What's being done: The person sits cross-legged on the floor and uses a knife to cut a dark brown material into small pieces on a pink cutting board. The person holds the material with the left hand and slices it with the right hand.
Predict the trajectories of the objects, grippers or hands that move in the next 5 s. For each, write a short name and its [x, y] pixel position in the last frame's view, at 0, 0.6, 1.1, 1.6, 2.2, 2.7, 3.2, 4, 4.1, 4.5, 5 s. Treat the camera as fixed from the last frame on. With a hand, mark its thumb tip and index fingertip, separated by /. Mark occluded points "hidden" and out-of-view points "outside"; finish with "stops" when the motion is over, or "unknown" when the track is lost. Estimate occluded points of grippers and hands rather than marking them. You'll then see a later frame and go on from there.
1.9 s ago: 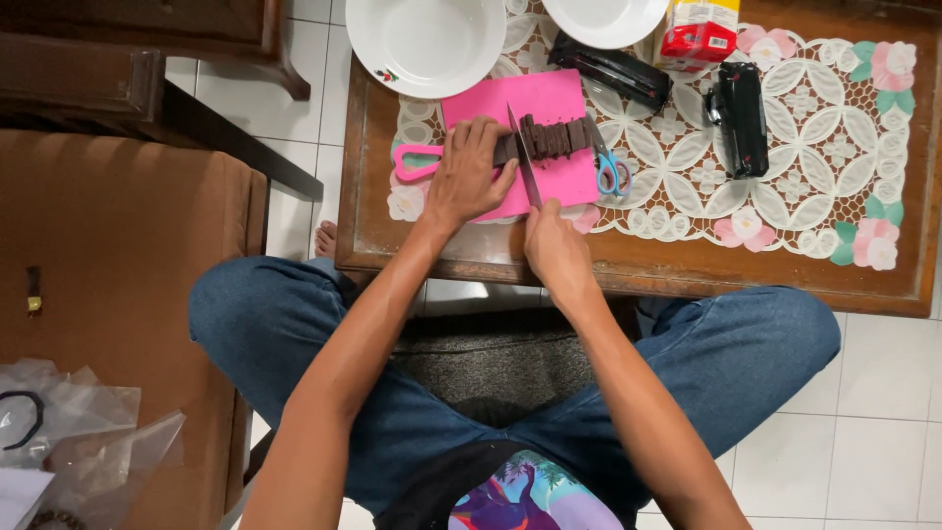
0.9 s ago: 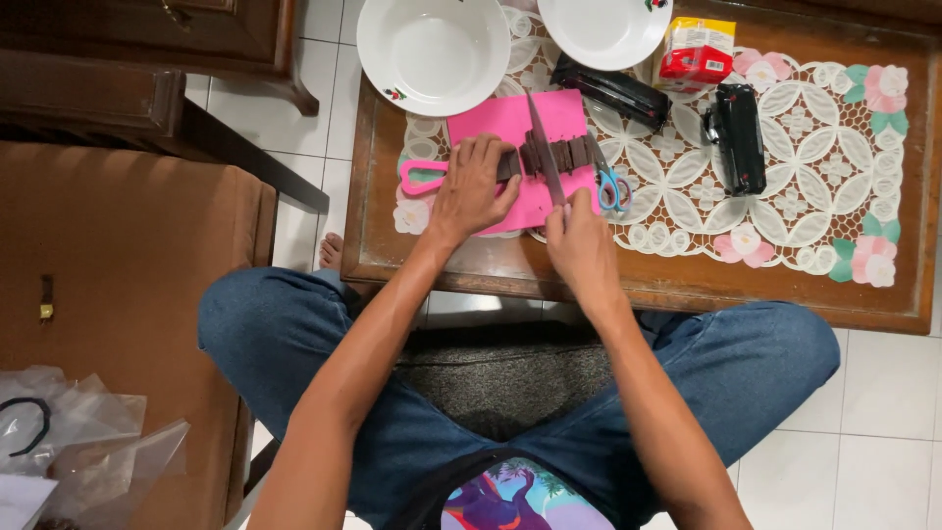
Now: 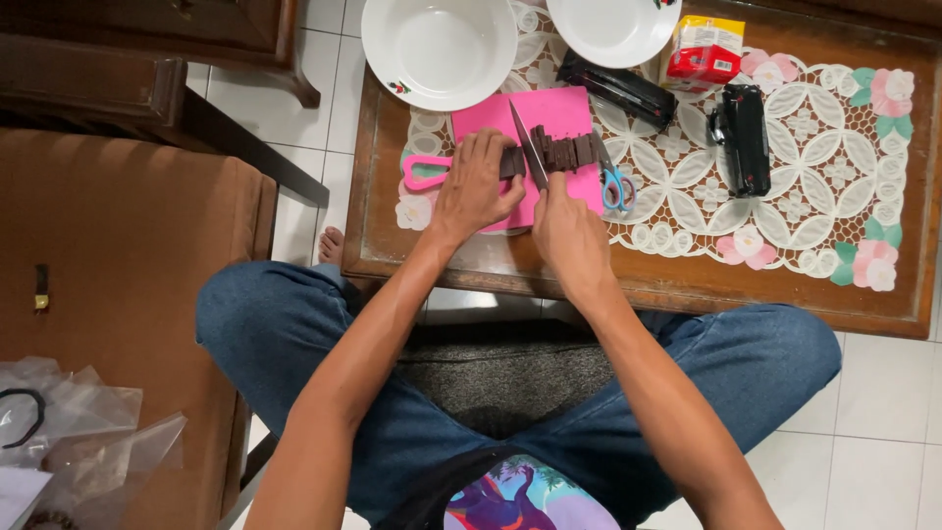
kitchen knife: [537, 172] [533, 177] [531, 181] [526, 166] [525, 157] [528, 173] [533, 197] [535, 208] [534, 205] [528, 185] [525, 174]
right hand: [543, 199]/[546, 201] [540, 208]/[546, 207] [543, 221]/[545, 212] [530, 200]/[536, 195] [519, 185]/[527, 189] [533, 210]/[538, 211] [543, 237]/[546, 234] [547, 249]/[548, 248] [545, 247]/[546, 245] [533, 226]/[536, 227] [526, 209]/[529, 213]

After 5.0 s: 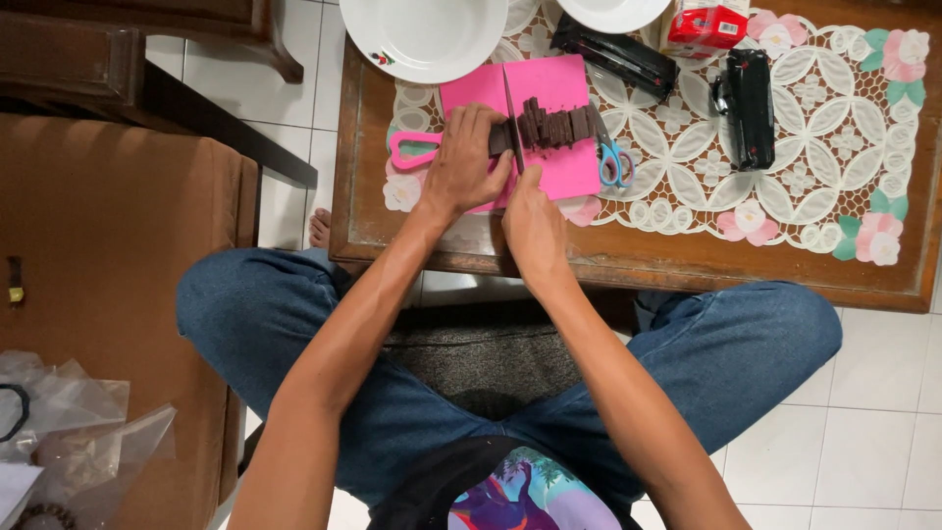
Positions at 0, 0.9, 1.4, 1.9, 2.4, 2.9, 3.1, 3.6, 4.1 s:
kitchen knife: [518, 150] [527, 175] [531, 184] [525, 177] [521, 167] [516, 140] [518, 138] [524, 171] [526, 175]
right hand: [519, 187]/[523, 191] [535, 216]/[538, 216] [544, 233]/[547, 229] [534, 220]/[538, 221] [526, 208]/[531, 211] [517, 169]/[521, 174] [519, 170]/[523, 174] [531, 212]/[536, 211] [528, 222]/[539, 217]

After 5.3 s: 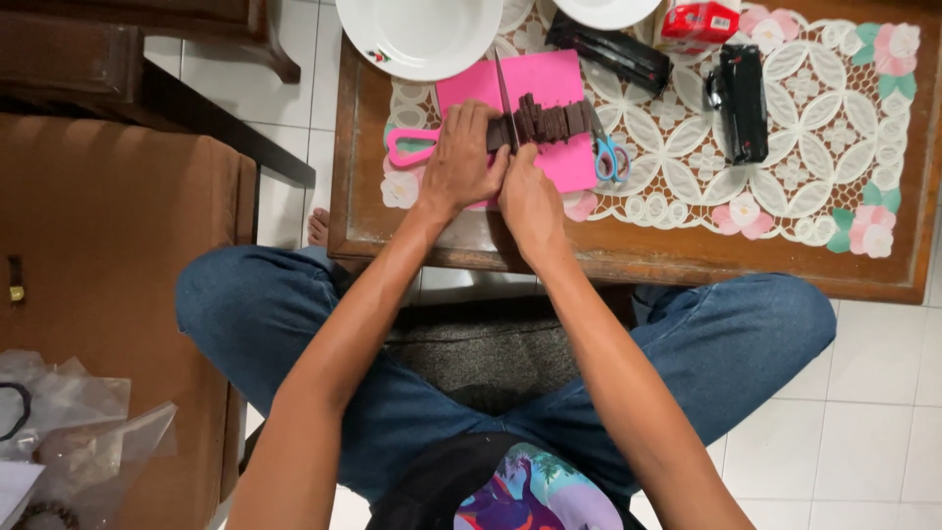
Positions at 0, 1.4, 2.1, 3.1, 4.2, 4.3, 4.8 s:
kitchen knife: [512, 134] [521, 173] [516, 160] [509, 136] [566, 123] [563, 126] [526, 152]
right hand: [510, 161]/[518, 169] [538, 221]/[532, 214] [532, 206]/[523, 200] [512, 158]/[527, 154] [557, 153]/[571, 161] [549, 164]/[562, 164] [527, 186]/[535, 187]

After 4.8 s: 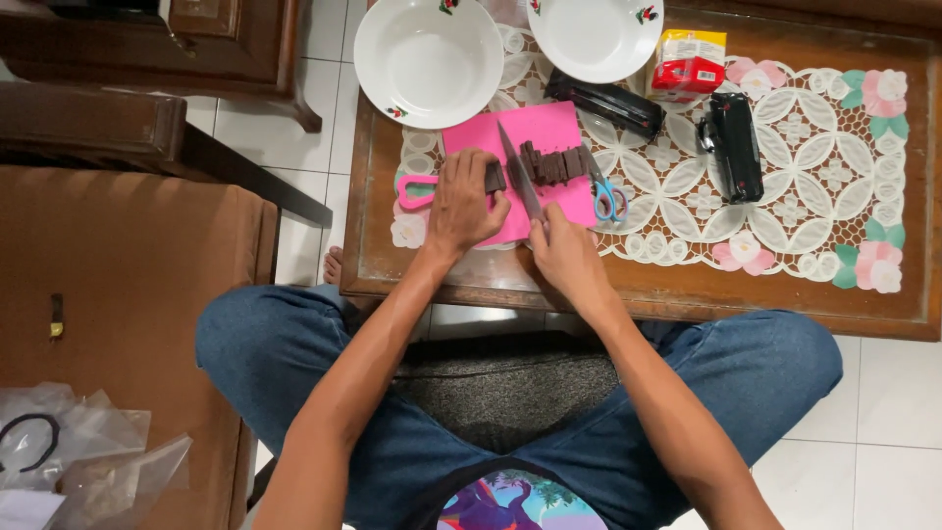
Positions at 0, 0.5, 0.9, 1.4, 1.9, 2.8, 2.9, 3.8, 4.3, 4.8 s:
right hand: [528, 226]/[536, 227] [533, 226]/[539, 226] [520, 225]/[528, 222] [524, 234]/[526, 220] [529, 236]/[529, 226] [527, 234]/[526, 231] [526, 235]/[525, 234] [530, 243]/[542, 257] [524, 237]/[531, 251] [523, 223]/[533, 233]

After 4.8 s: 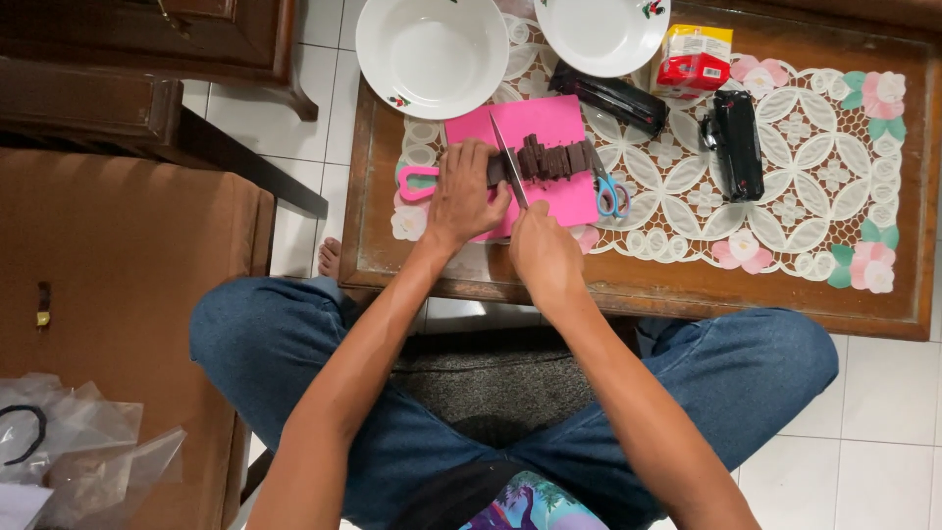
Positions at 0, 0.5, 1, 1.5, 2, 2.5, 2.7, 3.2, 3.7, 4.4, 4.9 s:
kitchen knife: [518, 187] [522, 194] [530, 214] [522, 199] [515, 183] [515, 185] [520, 194] [531, 219] [529, 219] [516, 197] [514, 188]
right hand: [525, 218]/[535, 228] [531, 225]/[540, 236] [539, 247]/[548, 260] [530, 232]/[537, 241] [523, 212]/[530, 222] [520, 214]/[528, 226] [525, 223]/[533, 235] [542, 249]/[549, 268] [537, 249]/[545, 265] [520, 228]/[529, 238] [517, 221]/[525, 229]

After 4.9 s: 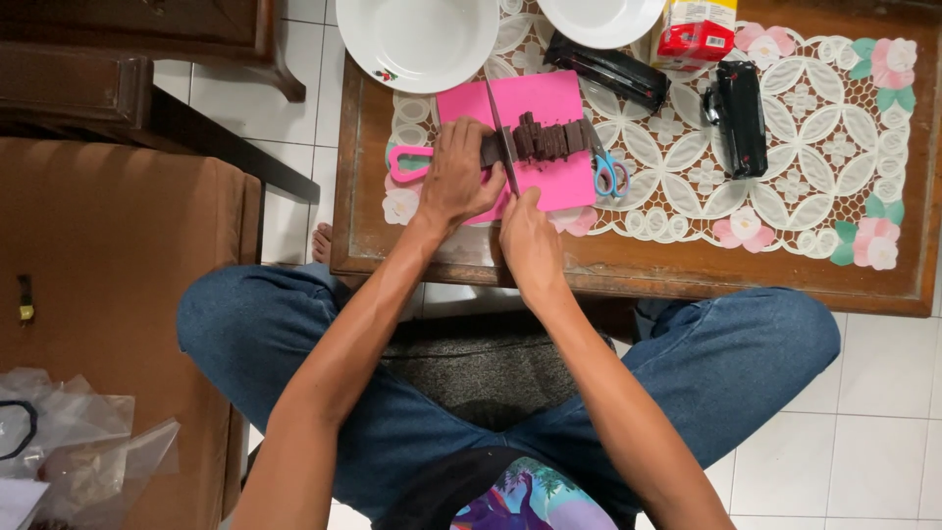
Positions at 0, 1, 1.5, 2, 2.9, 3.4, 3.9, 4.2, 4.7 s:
kitchen knife: [509, 168] [519, 189] [529, 202] [520, 191] [507, 159] [506, 159] [517, 186] [524, 199] [514, 181]
right hand: [512, 202]/[522, 210] [525, 221]/[537, 232] [540, 236]/[552, 251] [527, 225]/[539, 235] [509, 191]/[519, 199] [510, 188]/[520, 195] [524, 220]/[535, 229] [530, 232]/[543, 246] [522, 212]/[530, 224]

